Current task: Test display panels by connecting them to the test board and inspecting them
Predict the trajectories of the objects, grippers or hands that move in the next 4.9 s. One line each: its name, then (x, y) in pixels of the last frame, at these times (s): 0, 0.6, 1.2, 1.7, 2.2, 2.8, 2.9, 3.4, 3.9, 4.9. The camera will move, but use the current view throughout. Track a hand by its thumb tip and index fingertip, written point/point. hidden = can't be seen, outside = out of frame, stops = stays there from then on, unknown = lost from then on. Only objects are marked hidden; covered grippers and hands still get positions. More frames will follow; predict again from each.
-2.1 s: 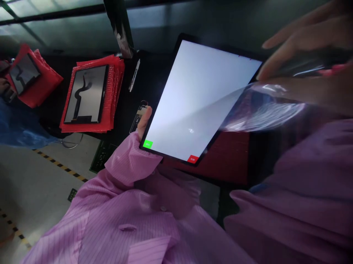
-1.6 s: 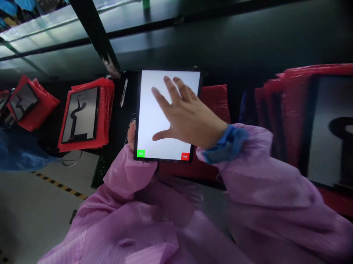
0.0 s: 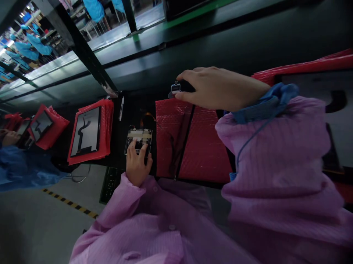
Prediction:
display panel with black flex cable: (184, 143) (183, 142) (184, 140) (177, 123) (179, 116) (184, 128) (184, 128) (184, 128) (184, 128) (192, 137)
orange ribbon cable: (147, 116) (147, 116) (147, 116) (147, 116) (147, 116) (159, 116) (162, 119) hidden hidden (146, 117)
left hand: (230, 153)/(229, 146) (233, 153)/(235, 145) (243, 173)/(246, 157) (241, 165)/(242, 151) (235, 159)/(240, 150) (232, 119)/(232, 126) (234, 123)/(232, 130) (239, 128)/(238, 134) (240, 128)/(239, 134) (254, 137)/(254, 139)
right hand: (256, 97)/(255, 86) (255, 96)/(254, 87) (265, 95)/(267, 85) (285, 83)/(285, 62) (276, 105)/(278, 96) (240, 123)/(240, 127) (240, 124)/(241, 128) (243, 132)/(243, 134) (240, 131)/(244, 134) (278, 102)/(277, 99)

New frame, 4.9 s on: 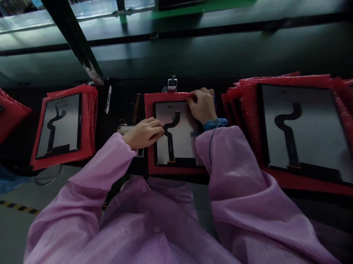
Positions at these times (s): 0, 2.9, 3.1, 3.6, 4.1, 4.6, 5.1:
display panel with black flex cable: (178, 133) hidden hidden (44, 86) stops
red bubble-wrap sleeve: (176, 135) hidden hidden (45, 90) stops
chrome tally counter: (172, 85) (172, 85) (172, 85) (172, 85) (172, 85) (168, 33) (157, 26)
right hand: (267, 102)/(266, 98) (263, 101)/(262, 99) (262, 101)/(261, 99) (262, 102)/(260, 100) (251, 102)/(252, 94) (245, 87)/(247, 71) (245, 87)/(250, 70)

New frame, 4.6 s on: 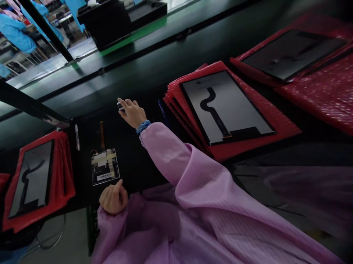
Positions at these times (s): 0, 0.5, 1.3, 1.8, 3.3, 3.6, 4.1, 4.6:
display panel with black flex cable: (223, 107) (223, 107) (223, 107) (190, 131) (146, 172) stops
red bubble-wrap sleeve: (226, 110) (226, 110) (226, 110) (193, 133) (150, 178) stops
long blue pen: (162, 110) (162, 110) (162, 110) (162, 110) (181, 161) (197, 183) (210, 187) (249, 167)
small blue pen cap: hidden hidden hidden hidden (153, 190) (159, 203) (164, 216) (166, 220)
chrome tally counter: (121, 106) (108, 108) (129, 141) stops
left hand: (202, 183)/(207, 179) (203, 180)/(208, 176) (231, 179)/(235, 178) (257, 159)/(258, 152) (233, 179)/(224, 165) (233, 184)/(235, 176) (232, 195)/(238, 190) (233, 201)/(237, 199)
right hand: (203, 113)/(200, 102) (204, 113)/(203, 99) (290, 151)/(299, 145) (274, 169)/(280, 160) (231, 156)/(234, 152) (228, 175)/(231, 180) (239, 176)/(236, 185) (245, 152)/(253, 152)

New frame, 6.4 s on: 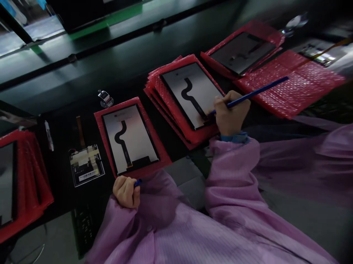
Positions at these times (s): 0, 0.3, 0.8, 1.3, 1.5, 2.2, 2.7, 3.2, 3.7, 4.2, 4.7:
long blue pen: hidden (259, 95) (154, 174) (176, 211) (172, 219) (174, 243) (134, 136) (179, 142) stops
small blue pen cap: (138, 183) (134, 186) (123, 205) (147, 234) (148, 239) hidden hidden hidden hidden hidden hidden
orange ribbon cable: (80, 131) (80, 131) (80, 131) (80, 131) (80, 131) (80, 131) (80, 131) (88, 149) (95, 166) (92, 171) (99, 177)
left hand: (220, 186)/(221, 183) (220, 186)/(221, 183) (220, 185)/(222, 171) (226, 186)/(227, 174) (227, 190)/(228, 180) (224, 195)/(231, 181) (176, 138)/(168, 138) (172, 136)/(163, 123) (168, 128)/(156, 123) (163, 125)/(160, 118) (176, 129)/(181, 131)

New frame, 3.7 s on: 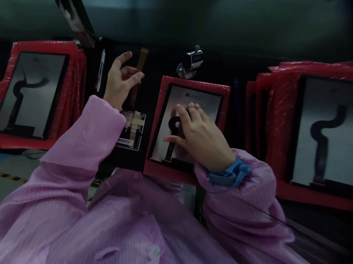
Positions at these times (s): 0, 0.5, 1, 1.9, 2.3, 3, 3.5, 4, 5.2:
orange ribbon cable: (138, 73) (136, 77) (150, 92) (156, 128) (157, 129) hidden hidden hidden (41, 55)
left hand: (224, 78)/(214, 60) (227, 68)/(225, 56) (239, 85)/(241, 91) (242, 118)/(239, 122) (242, 119)/(239, 124) (245, 119)/(237, 123) (247, 119)/(239, 123) (248, 120)/(241, 122) (213, 147)/(222, 136)
right hand: (244, 138)/(257, 108) (248, 132)/(254, 109) (253, 121)/(259, 92) (250, 120)/(249, 127) (250, 121)/(250, 129) (247, 122)/(248, 128) stops

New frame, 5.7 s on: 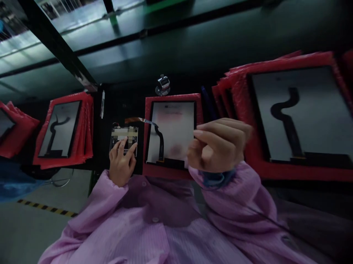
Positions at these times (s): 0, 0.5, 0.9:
display panel with black flex cable: (171, 134) (162, 127) (157, 120)
left hand: (213, 154)/(218, 145) (233, 158)/(234, 145) (231, 155)/(231, 148)
right hand: (263, 142)/(260, 136) (263, 155)/(270, 140) (278, 154)/(277, 133)

